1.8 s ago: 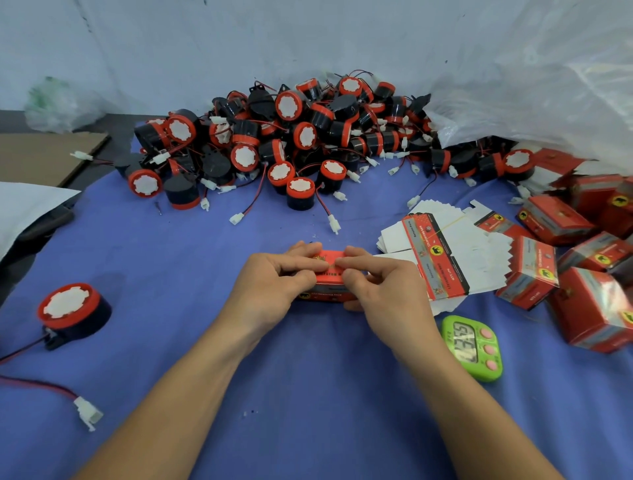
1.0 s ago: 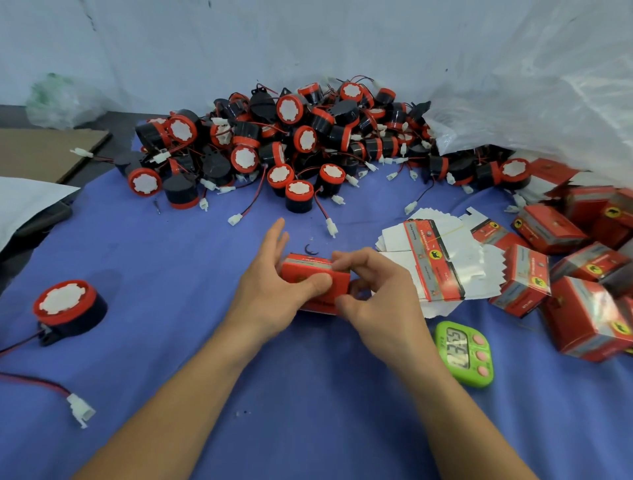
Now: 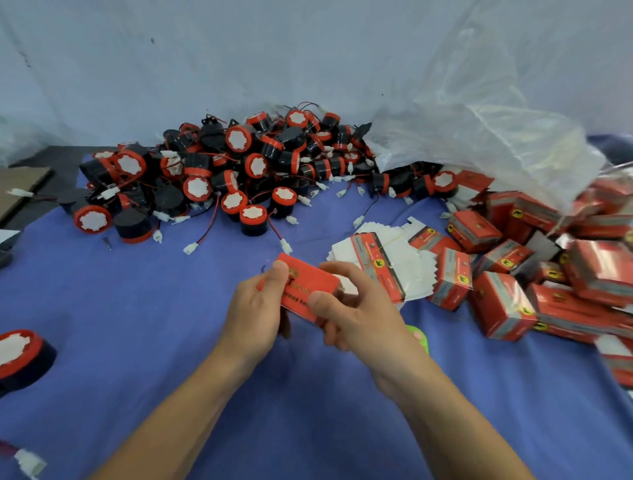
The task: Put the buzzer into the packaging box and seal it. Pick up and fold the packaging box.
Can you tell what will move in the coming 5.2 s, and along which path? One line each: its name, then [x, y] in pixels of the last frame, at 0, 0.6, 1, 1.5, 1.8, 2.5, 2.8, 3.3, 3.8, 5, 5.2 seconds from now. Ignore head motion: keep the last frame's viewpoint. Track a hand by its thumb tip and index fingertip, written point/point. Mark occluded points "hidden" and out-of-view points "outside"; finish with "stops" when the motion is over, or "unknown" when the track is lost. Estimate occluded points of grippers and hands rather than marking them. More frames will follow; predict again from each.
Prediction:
red packaging box: [305, 288] [507, 230] stops
red packaging box: [376, 265] [383, 261] [380, 268] [376, 272] [379, 270] [373, 257] [374, 258] [372, 268] [359, 271] [277, 260] [256, 269]
stack of flat box blanks: [383, 264] [383, 264] [382, 264] [376, 270] [378, 268] [372, 263] [374, 265] [374, 268] [366, 259] [383, 266] [383, 266]
left hand: [279, 258]/[287, 308] [407, 289]/[396, 265] [370, 264]/[370, 260] [354, 244]/[360, 239] [352, 247]/[358, 241] [309, 260]/[321, 264] [305, 270]/[320, 275] [300, 237]/[291, 234] [316, 252]/[319, 258] [249, 250]/[255, 233] [224, 257]/[231, 241]
right hand: [309, 298]/[314, 269] [429, 277]/[432, 259] [412, 274]/[410, 256] [358, 283]/[380, 254] [362, 282]/[381, 254] [376, 272]/[400, 245] [382, 276]/[398, 244] [393, 287]/[388, 242] [374, 282]/[372, 248] [292, 304]/[277, 267] [284, 270]/[276, 264]

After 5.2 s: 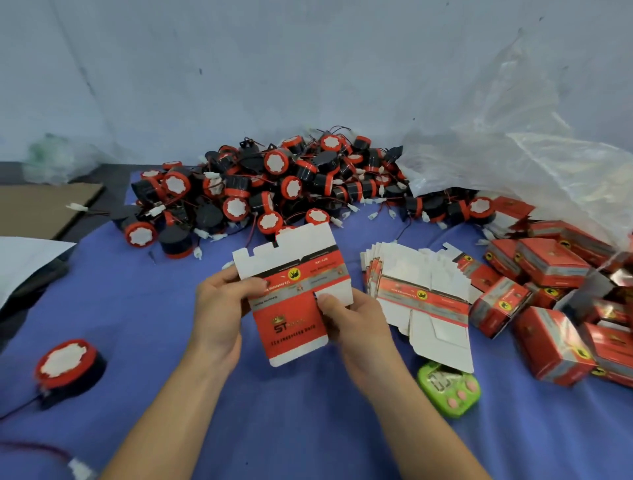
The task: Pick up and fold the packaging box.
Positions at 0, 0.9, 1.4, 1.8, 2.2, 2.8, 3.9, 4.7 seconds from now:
red packaging box: [294, 293] [301, 312] [280, 309] [292, 312] [287, 304] [289, 305] [306, 306] [291, 309]
left hand: [264, 279]/[271, 265] [309, 340]/[331, 293] [309, 323]/[334, 298] [282, 297]/[302, 285] [275, 292]/[288, 277] [248, 276]/[254, 257] [265, 279]/[284, 266] [290, 320]/[300, 284]
right hand: [321, 295]/[313, 289] [315, 303]/[323, 289] [310, 322]/[300, 313] [304, 318]/[296, 315] [318, 314]/[301, 292] [309, 317]/[307, 294] [311, 293]/[329, 260] [316, 300]/[315, 276]

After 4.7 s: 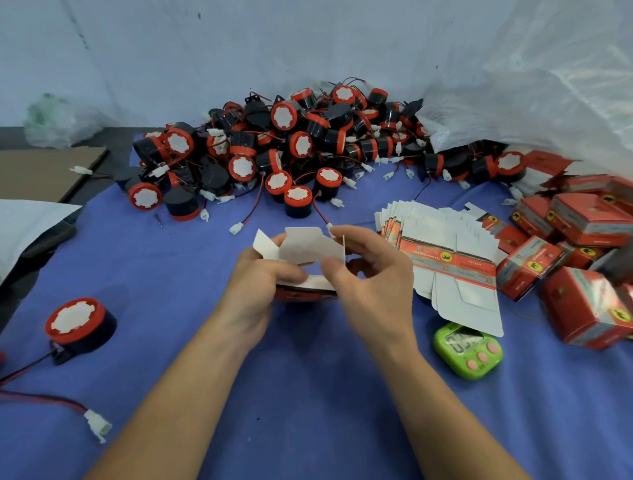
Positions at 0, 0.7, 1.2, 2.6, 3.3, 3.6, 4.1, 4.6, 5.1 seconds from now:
red packaging box: [302, 267] [319, 269] [320, 277] [324, 285] [309, 336] [312, 282] [313, 252] [270, 255] [269, 258]
red and black wired buzzer: [298, 201] [298, 201] [298, 201] [298, 201] [298, 201] [298, 201] [298, 201] [298, 201] [307, 181]
left hand: [301, 280]/[311, 243] [291, 233]/[326, 222] [315, 278]/[334, 235] [317, 275]/[325, 248] [274, 235]/[295, 235] [280, 237]/[288, 225] [300, 243]/[302, 210] [243, 253]/[248, 229] [248, 252]/[249, 237]
right hand: [328, 258]/[327, 231] [335, 265]/[324, 243] [337, 272]/[322, 246] [340, 265]/[331, 262] [310, 328]/[302, 311] [317, 298]/[313, 284] [315, 285]/[293, 280] [316, 186]/[317, 202] [301, 191]/[304, 168]

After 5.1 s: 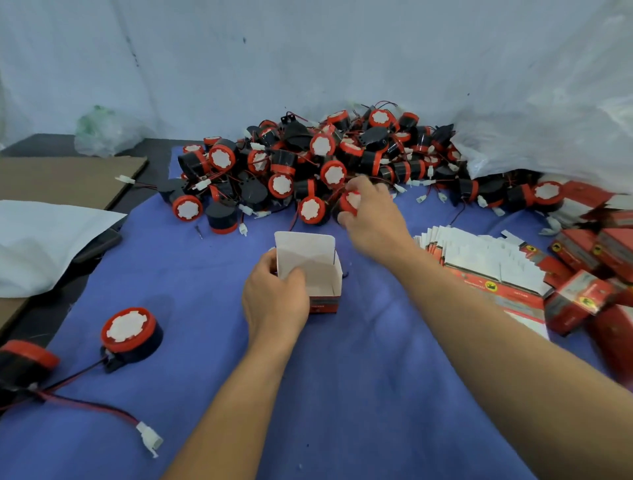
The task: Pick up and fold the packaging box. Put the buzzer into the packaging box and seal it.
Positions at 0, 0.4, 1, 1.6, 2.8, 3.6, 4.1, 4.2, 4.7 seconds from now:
red packaging box: [311, 277] [347, 288] [306, 280] [357, 305] [374, 297] [380, 296] [381, 291] [380, 290] [372, 290]
red and black wired buzzer: [351, 203] [460, 242] [372, 325] [421, 272] [368, 299] [374, 300] stops
left hand: [291, 271]/[291, 255] [338, 273]/[332, 261] [282, 262]/[287, 268] [344, 274]/[344, 281] [368, 286]/[369, 264] [378, 294]/[371, 275] [377, 288]/[367, 279] [375, 287]/[366, 281] [374, 293]/[374, 283]
right hand: [343, 212]/[347, 189] [429, 234]/[454, 234] [356, 350]/[348, 283] [389, 282]/[420, 253] [446, 245]/[455, 230] [430, 263]/[416, 253] [419, 249]/[421, 253] [411, 252]/[422, 266] [397, 283]/[397, 294]

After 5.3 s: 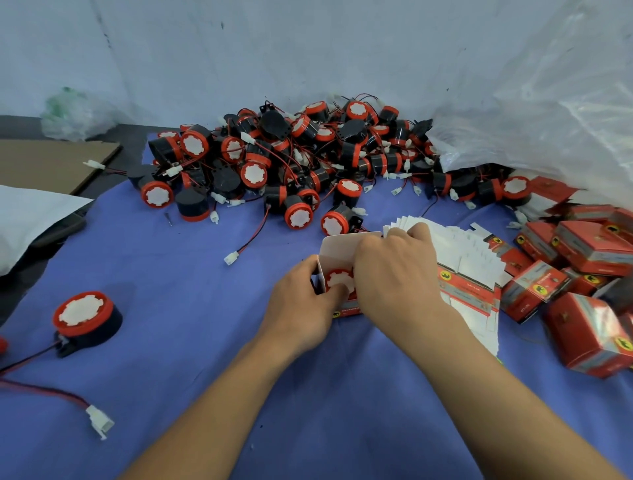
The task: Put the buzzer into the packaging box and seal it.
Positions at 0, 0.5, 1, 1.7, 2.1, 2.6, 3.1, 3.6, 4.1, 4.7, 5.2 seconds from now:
red packaging box: [343, 279] [350, 281] [354, 283] [351, 283] [348, 281] [351, 283] [344, 292] [343, 307] [346, 307] [342, 306] [339, 304]
left hand: [342, 279]/[341, 274] [343, 281]/[342, 277] [343, 283]/[344, 275] [341, 282]/[344, 273] [324, 263]/[340, 272] [338, 279]/[347, 270] [333, 283]/[346, 269] [319, 302]/[348, 282] [343, 300]/[353, 278] [331, 316]/[337, 291] [321, 315]/[333, 299]
right hand: [370, 267]/[368, 268] [380, 288]/[382, 298] [398, 285]/[368, 306] [381, 275]/[369, 284] [375, 286]/[352, 273] [390, 264]/[366, 249] [357, 291]/[346, 269] [373, 306]/[342, 280] [353, 301]/[341, 270] [354, 304]/[341, 271] [346, 330]/[351, 268]

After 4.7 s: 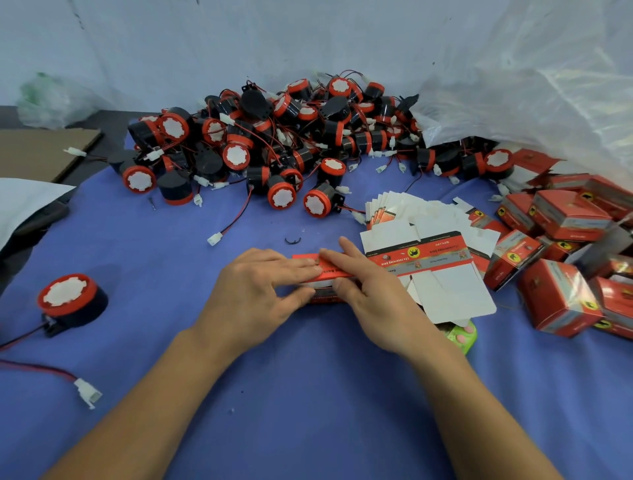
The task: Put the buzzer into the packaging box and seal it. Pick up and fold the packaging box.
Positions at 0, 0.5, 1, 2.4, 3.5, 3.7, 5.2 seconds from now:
red packaging box: [321, 279] [320, 277] [326, 276] [351, 270] [494, 209] stops
red packaging box: [425, 260] [425, 260] [425, 260] [425, 260] [423, 257] [420, 245] [312, 228]
left hand: [310, 288]/[316, 265] [301, 289]/[312, 273] [315, 296]/[321, 255] [357, 277]/[339, 234] [412, 291]/[396, 216] [411, 275]/[381, 208] [290, 249]/[295, 200]
right hand: [333, 277]/[321, 246] [327, 303]/[330, 242] [329, 299]/[333, 241] [350, 280]/[352, 265] [431, 279]/[450, 238] [437, 255]/[450, 221] [332, 264]/[348, 207]

